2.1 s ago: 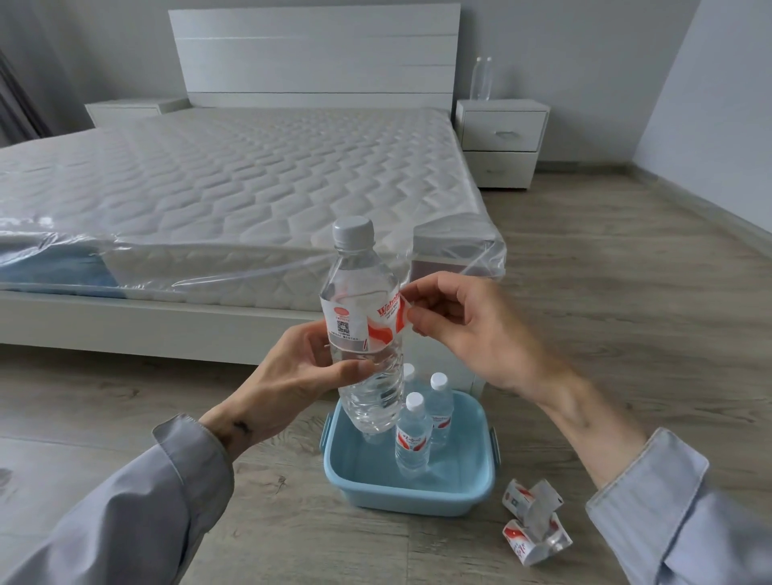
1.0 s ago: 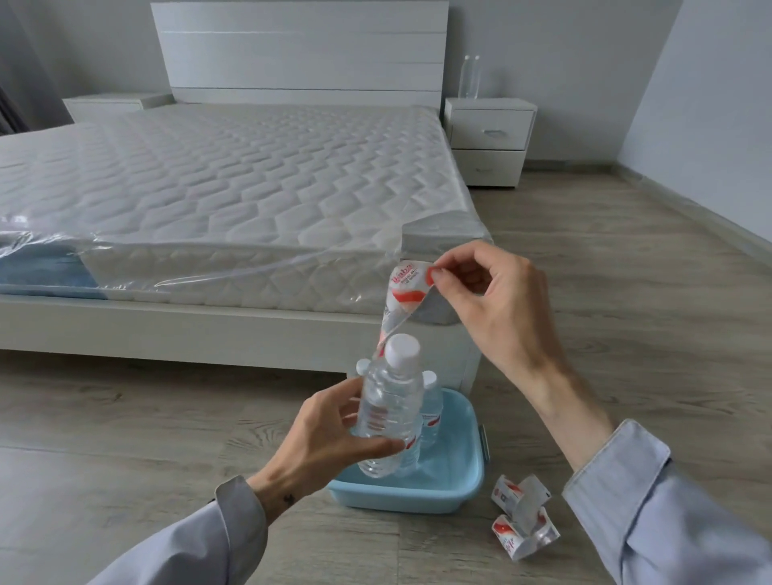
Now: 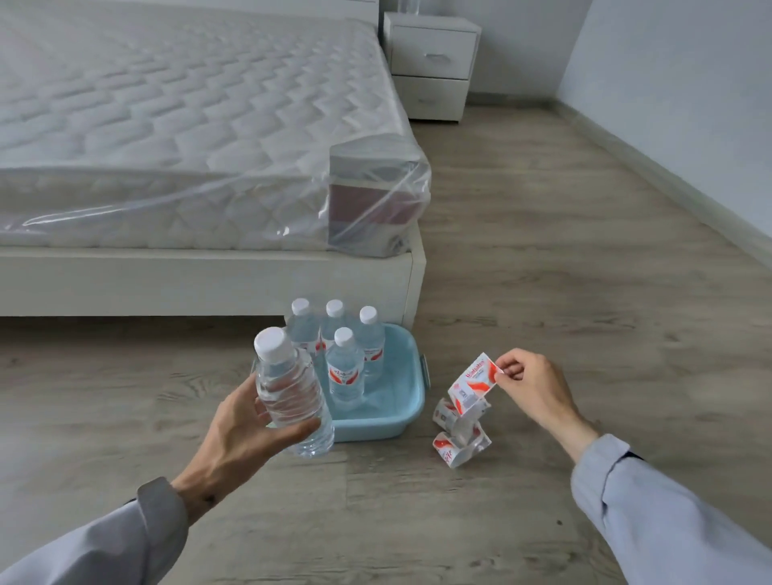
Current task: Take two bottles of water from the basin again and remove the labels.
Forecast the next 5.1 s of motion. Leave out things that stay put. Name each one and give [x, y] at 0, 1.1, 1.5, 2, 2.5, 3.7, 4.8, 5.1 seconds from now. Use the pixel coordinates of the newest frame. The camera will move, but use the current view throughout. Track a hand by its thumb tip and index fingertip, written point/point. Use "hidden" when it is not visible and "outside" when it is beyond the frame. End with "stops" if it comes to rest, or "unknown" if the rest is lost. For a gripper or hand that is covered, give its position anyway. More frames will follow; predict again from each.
clear water bottle with white cap: [293, 396] [267, 449] [258, 455] [257, 478] stops
clear water bottle with white cap: [345, 369] [324, 359] [318, 366] [291, 338] [289, 310] [298, 289] [261, 242] [261, 246]
red and white bottle label: [473, 386] [492, 439] stops
red and white bottle label: [345, 374] [328, 369] [324, 372] [305, 339] [298, 299] [307, 275] [269, 246] [272, 251]
left hand: [321, 429]/[304, 380] [297, 477]/[271, 448] [300, 458]/[268, 419] [356, 372]/[315, 335] [341, 346]/[333, 312] [316, 345]/[338, 285] [333, 290]/[295, 255] [336, 292]/[284, 253]
right hand: [496, 378]/[496, 376] [335, 352]/[345, 332] [333, 347]/[344, 334] [306, 276]/[330, 259] [347, 289]/[332, 266] [313, 311]/[317, 256] [310, 265]/[317, 250] [319, 263]/[321, 251]

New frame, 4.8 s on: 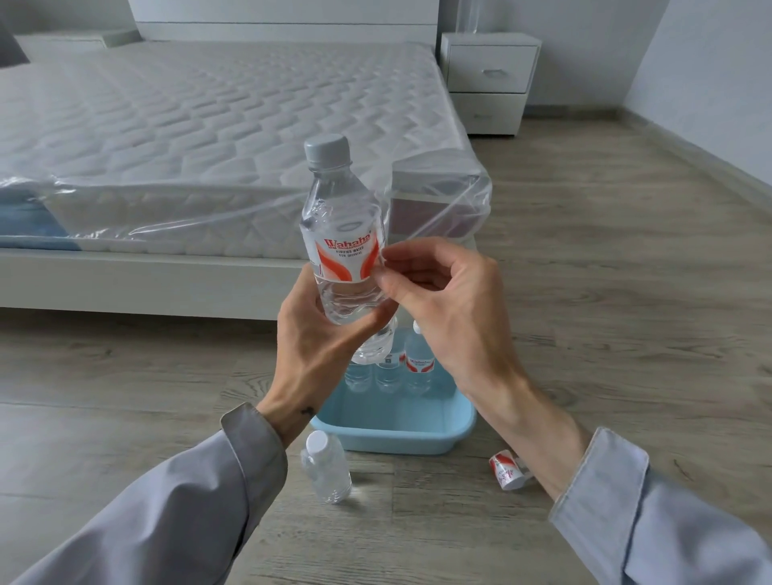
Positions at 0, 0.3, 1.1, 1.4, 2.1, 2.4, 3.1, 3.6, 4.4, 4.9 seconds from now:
clear water bottle with white cap: [326, 467] [326, 467] [326, 467] [326, 467] [326, 467] [326, 467] [326, 467] [326, 467] [326, 467] [311, 405]
clear water bottle with white cap: [346, 250] [348, 253] [351, 266] [372, 305] [385, 359] [393, 368] [400, 384] [391, 388] [395, 450] [404, 402]
red and white bottle label: [345, 255] [348, 259] [351, 284] [357, 285] [488, 289] [549, 335] [492, 437] stops
left hand: [394, 300]/[359, 265] [397, 301]/[349, 263] [391, 317]/[342, 294] [404, 358]/[360, 324] [418, 409]/[382, 344] [423, 421]/[391, 356] [429, 434]/[397, 384] [427, 433]/[390, 380] [332, 509]/[311, 447] [343, 459]/[319, 423]
right hand: [376, 275]/[384, 260] [383, 273]/[386, 261] [370, 292]/[377, 292] [357, 277]/[367, 278] [540, 268]/[541, 269] [581, 346]/[584, 347] [543, 401]/[546, 384] [386, 434]/[400, 376] [380, 476]/[397, 433] [390, 429]/[406, 389]

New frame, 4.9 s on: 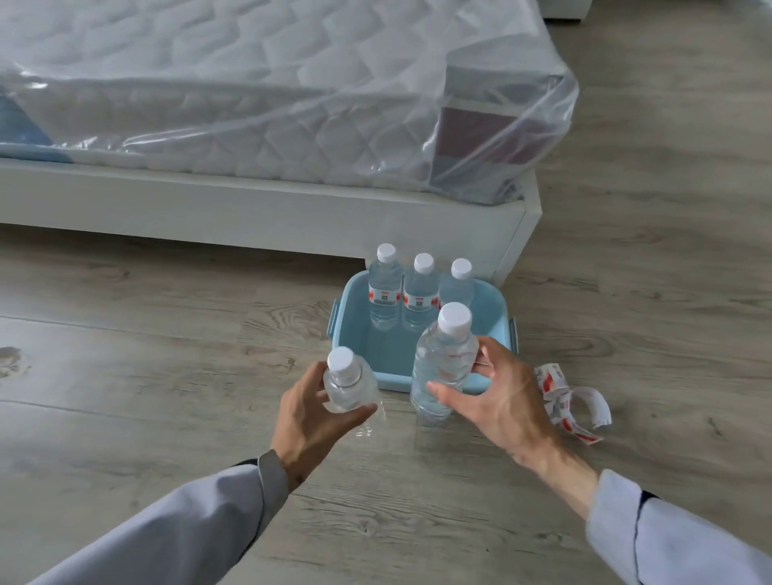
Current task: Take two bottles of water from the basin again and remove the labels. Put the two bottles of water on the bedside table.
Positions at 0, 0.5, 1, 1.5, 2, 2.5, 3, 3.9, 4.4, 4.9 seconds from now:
clear water bottle with white cap: [352, 390] hidden hidden hidden hidden hidden outside outside outside outside
clear water bottle with white cap: [444, 363] hidden hidden hidden hidden hidden outside outside outside outside

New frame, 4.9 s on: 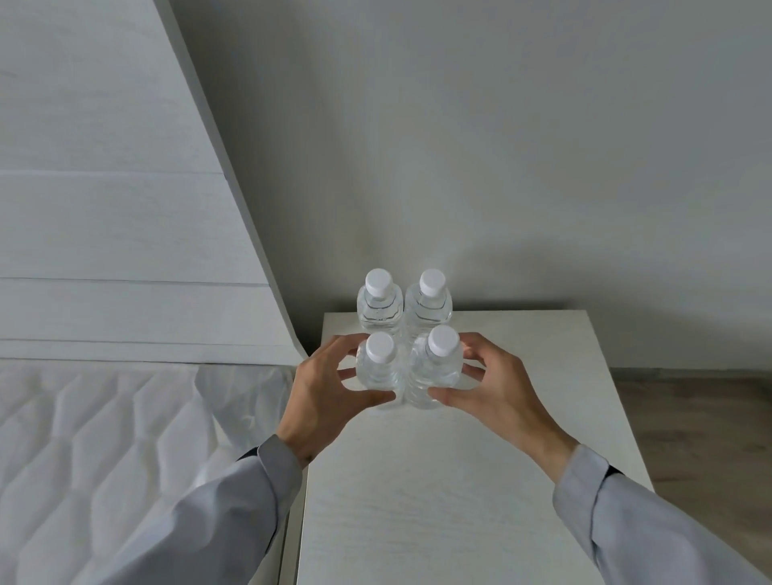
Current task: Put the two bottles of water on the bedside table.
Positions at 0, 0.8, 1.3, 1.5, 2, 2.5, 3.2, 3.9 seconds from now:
left hand: [393, 392]/[374, 340] [394, 380]/[371, 328] [393, 381]/[364, 328] [393, 381]/[360, 335] [392, 379]/[362, 340] [393, 379]/[360, 341] [392, 380]/[363, 341] [394, 378]/[356, 326]
right hand: [431, 396]/[441, 347] [425, 384]/[445, 327] [425, 381]/[451, 333] [422, 382]/[450, 337] [417, 379]/[449, 339] [423, 382]/[453, 335] [417, 381]/[449, 336] [417, 385]/[453, 324]

